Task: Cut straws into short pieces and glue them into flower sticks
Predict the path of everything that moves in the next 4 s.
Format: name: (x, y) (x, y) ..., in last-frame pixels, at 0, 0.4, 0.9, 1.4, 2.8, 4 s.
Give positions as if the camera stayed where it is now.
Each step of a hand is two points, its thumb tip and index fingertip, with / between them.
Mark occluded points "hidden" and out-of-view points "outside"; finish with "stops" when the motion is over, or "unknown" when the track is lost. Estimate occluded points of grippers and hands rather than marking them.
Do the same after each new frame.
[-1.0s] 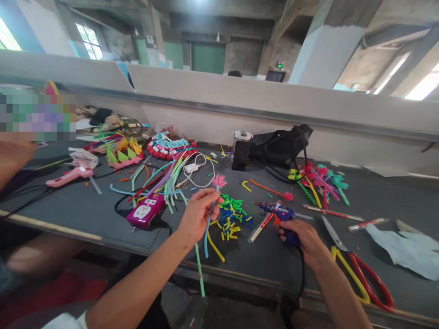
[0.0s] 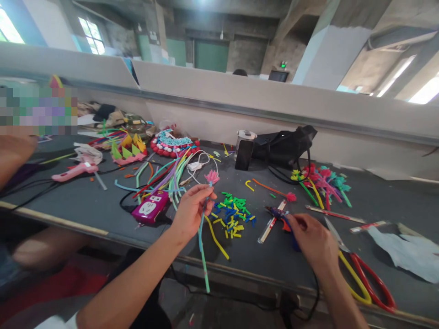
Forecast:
blue hot glue gun: (284, 218) (295, 225) stops
pink straw flower on blue stem: (211, 182) (197, 180) (208, 184) (238, 192) (251, 204) (253, 206)
left hand: (214, 189)/(211, 190) (198, 186)/(196, 189) (207, 189)/(209, 193) (239, 199)/(236, 202) (250, 209)/(247, 215) (249, 213)/(249, 219)
right hand: (287, 217)/(289, 223) (227, 205)/(226, 206) (223, 193)/(224, 199) (255, 208)/(253, 206) (258, 210)/(260, 206) (261, 211)/(262, 210)

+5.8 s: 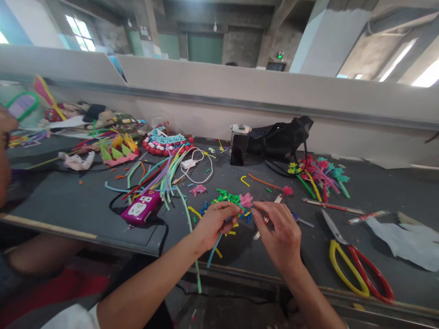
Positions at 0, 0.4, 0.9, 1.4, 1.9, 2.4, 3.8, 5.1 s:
pink straw flower on blue stem: (245, 202) (247, 204) (246, 204) (191, 171) (189, 173) (210, 178) (194, 176) (237, 198)
left hand: (241, 209)/(241, 214) (245, 212)/(243, 216) (245, 212)/(243, 217) (195, 178)/(196, 178) (188, 179)/(195, 182) (212, 184)/(214, 186) (196, 183)/(199, 184) (236, 206)/(236, 210)
right hand: (255, 212)/(253, 206) (253, 212)/(250, 207) (254, 210)/(252, 207) (244, 209)/(240, 208) (222, 202)/(221, 202) (301, 221)/(301, 220) (215, 190)/(210, 191) (244, 202)/(244, 195)

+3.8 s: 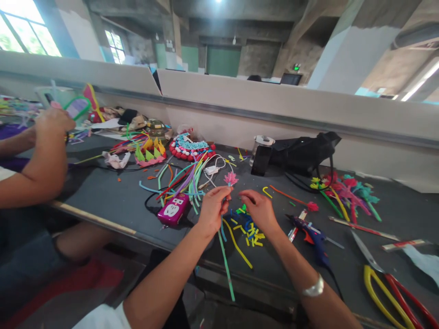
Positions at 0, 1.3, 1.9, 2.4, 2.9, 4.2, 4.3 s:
pink straw flower on blue stem: (230, 183) (270, 208) (272, 210) (271, 210) (263, 204) (238, 189) (245, 193)
left hand: (233, 189)/(233, 190) (268, 215)/(268, 219) (265, 219)/(269, 221) (264, 219)/(268, 223) (260, 208)/(260, 214) (238, 195)/(236, 197) (244, 198)/(242, 200)
right hand: (245, 198)/(239, 197) (278, 212)/(278, 206) (279, 213)/(279, 208) (279, 213)/(279, 209) (284, 212)/(284, 210) (252, 206)/(250, 209) (261, 211)/(259, 213)

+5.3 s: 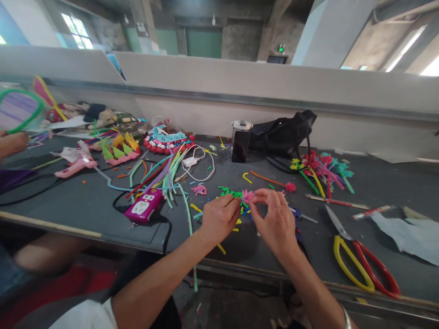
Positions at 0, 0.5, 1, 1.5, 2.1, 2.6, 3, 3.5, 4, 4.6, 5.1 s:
pink straw flower on blue stem: (247, 197) (248, 200) (249, 202) (247, 199) (241, 191) (243, 194) (239, 190) (241, 193) (249, 199) stops
left hand: (240, 205)/(241, 204) (242, 209)/(242, 207) (243, 214)/(245, 209) (239, 203)/(240, 205) (238, 198)/(236, 201) (237, 198)/(240, 205) (236, 197)/(239, 202) (241, 202)/(241, 204) (247, 208)/(246, 209) (244, 208)/(246, 209) (243, 210)/(248, 211)
right hand: (254, 202)/(254, 197) (257, 203)/(256, 199) (258, 205)/(256, 202) (267, 201)/(269, 197) (255, 203)/(254, 202) (249, 206)/(248, 204) (248, 207)/(247, 207) (252, 209)/(252, 203) (252, 208)/(251, 207) (252, 208)/(256, 203) (254, 210)/(251, 210)

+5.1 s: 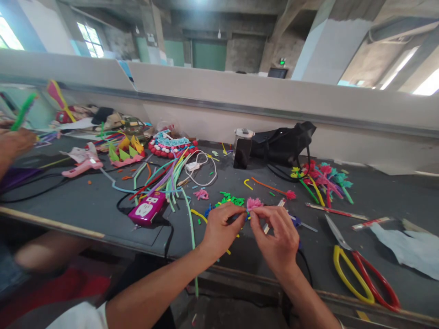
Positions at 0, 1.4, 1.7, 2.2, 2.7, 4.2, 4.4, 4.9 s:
right hand: (256, 215)/(254, 215) (259, 214)/(260, 208) (256, 215)/(256, 208) (254, 214)/(252, 211) (254, 213)/(254, 212) (258, 215)/(258, 203) (254, 215)/(252, 208) (255, 215)/(252, 213)

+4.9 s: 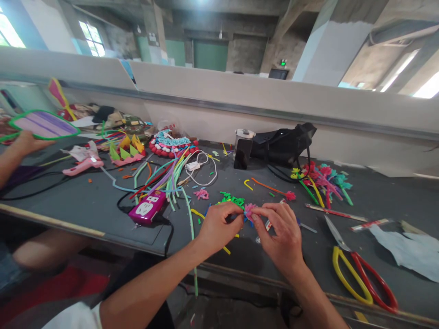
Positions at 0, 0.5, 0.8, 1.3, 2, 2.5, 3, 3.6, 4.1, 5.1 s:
pink straw flower on blue stem: (250, 211) (249, 211) (249, 210) (248, 210) (249, 208) (249, 210) (250, 209) (239, 197) (240, 198) (248, 206)
left hand: (240, 216)/(247, 219) (240, 216)/(245, 219) (244, 216)/(245, 220) (245, 216)/(245, 220) (239, 213)/(244, 216) (241, 216)/(247, 219) (246, 212)/(243, 220) (235, 202)/(238, 209) (237, 205)/(237, 211) (245, 212)/(245, 216)
right hand: (255, 215)/(252, 213) (256, 215)/(253, 215) (256, 213)/(254, 213) (255, 213)/(254, 213) (260, 213)/(260, 210) (259, 213)/(256, 213) (268, 211)/(268, 205) (261, 211)/(261, 206) (256, 209)/(255, 205) (258, 205)/(255, 205)

